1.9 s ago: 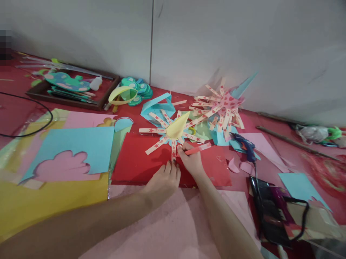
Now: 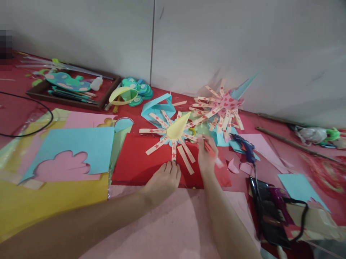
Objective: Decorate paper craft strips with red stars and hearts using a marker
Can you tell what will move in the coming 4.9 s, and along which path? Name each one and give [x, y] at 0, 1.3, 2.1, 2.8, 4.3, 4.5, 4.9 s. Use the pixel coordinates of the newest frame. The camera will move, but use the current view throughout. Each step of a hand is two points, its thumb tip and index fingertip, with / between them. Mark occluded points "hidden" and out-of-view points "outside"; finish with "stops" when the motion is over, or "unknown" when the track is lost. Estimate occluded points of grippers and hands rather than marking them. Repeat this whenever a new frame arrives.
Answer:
red marker: [212, 153] [207, 151] [215, 151] [202, 152] [197, 152] [196, 151] [195, 150]
left hand: [173, 174]/[178, 166] [182, 172]/[186, 160] [180, 167]/[178, 153] [174, 160]/[174, 151] [175, 163]/[176, 150] stops
right hand: [201, 137]/[199, 139] [200, 137]/[204, 137] [201, 138]/[207, 137] [195, 142]/[199, 142] [193, 139]/[197, 144] [191, 140]/[197, 143] [189, 140]/[194, 141]

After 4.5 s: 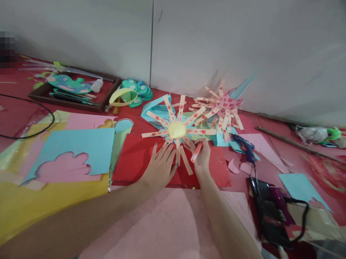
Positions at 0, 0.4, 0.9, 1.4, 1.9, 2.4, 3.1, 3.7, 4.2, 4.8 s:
red marker: [196, 152] [195, 151] [192, 151] [191, 150] [188, 151] [188, 150] [188, 150] [209, 154] [200, 147] [198, 146]
left hand: [176, 163]/[177, 150] [176, 163]/[177, 151] [176, 165]/[177, 152] [177, 166]/[179, 155] [176, 166]/[177, 159] [177, 166]/[178, 155] [178, 169]/[179, 159] [178, 169]/[181, 157] stops
right hand: [191, 140]/[197, 144] [189, 140]/[194, 142] [188, 140]/[191, 141] [189, 143]/[195, 141] [185, 145]/[192, 145] [190, 144]/[193, 146] [188, 142]/[191, 145] [193, 139]/[191, 141] [185, 139]/[187, 140] [184, 139]/[186, 141]

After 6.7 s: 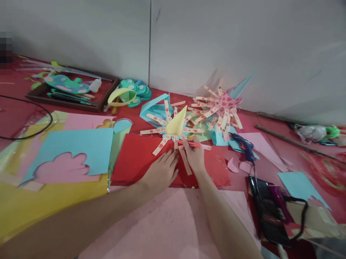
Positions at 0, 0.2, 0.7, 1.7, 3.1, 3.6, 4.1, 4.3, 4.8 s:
red marker: [197, 145] [197, 145] [197, 145] [197, 145] [205, 151] [205, 151] [205, 149] [203, 148] [198, 150]
left hand: [178, 169]/[179, 157] [178, 169]/[178, 157] [178, 169]/[179, 157] [178, 169]/[179, 156] [174, 170]/[176, 159] [179, 172]/[179, 161] [176, 170]/[178, 159] [176, 170]/[177, 160] [173, 170]/[175, 164]
right hand: [184, 139]/[186, 144] [184, 139]/[187, 144] [185, 139]/[187, 144] [185, 140]/[187, 146] [194, 139]/[190, 139] [196, 138]/[195, 138] [183, 140]/[187, 151] [183, 140]/[186, 149] [179, 143]/[184, 152]

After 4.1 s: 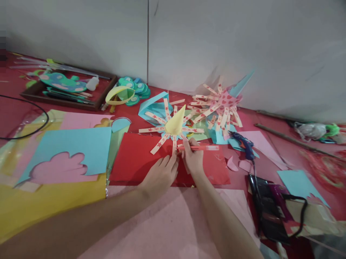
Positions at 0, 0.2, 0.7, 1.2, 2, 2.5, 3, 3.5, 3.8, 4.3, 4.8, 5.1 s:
red marker: [204, 147] [203, 147] [198, 149] stops
left hand: [176, 169]/[178, 158] [176, 169]/[177, 159] [173, 168]/[175, 163] [171, 170]/[175, 161] [172, 168]/[174, 164] [171, 168]/[172, 166] [171, 168]/[174, 162] [171, 168]/[175, 162] [171, 169]/[173, 166] stops

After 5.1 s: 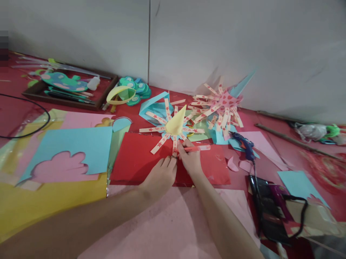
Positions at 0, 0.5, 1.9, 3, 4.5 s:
red marker: [196, 148] [196, 148] [198, 146] [198, 146] [222, 150]
right hand: [178, 142]/[183, 152] [179, 142]/[183, 151] [180, 142]/[185, 151] [181, 142]/[185, 151] [206, 136]/[204, 147]

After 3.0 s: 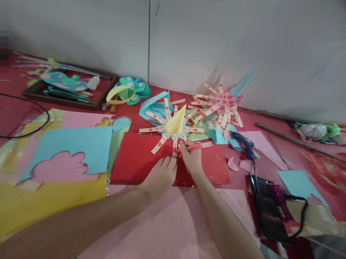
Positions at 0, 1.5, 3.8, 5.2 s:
red marker: [198, 146] [222, 149] [191, 146] [209, 146]
loose plain beige paper strip: hidden [182, 157] [182, 157] [215, 137]
left hand: [171, 168]/[174, 164] [166, 166]/[173, 159] [174, 110]/[175, 97] [169, 112]/[174, 113]
right hand: [181, 142]/[185, 151] [206, 135]/[204, 147] [188, 137]/[184, 135] [206, 137]/[206, 140]

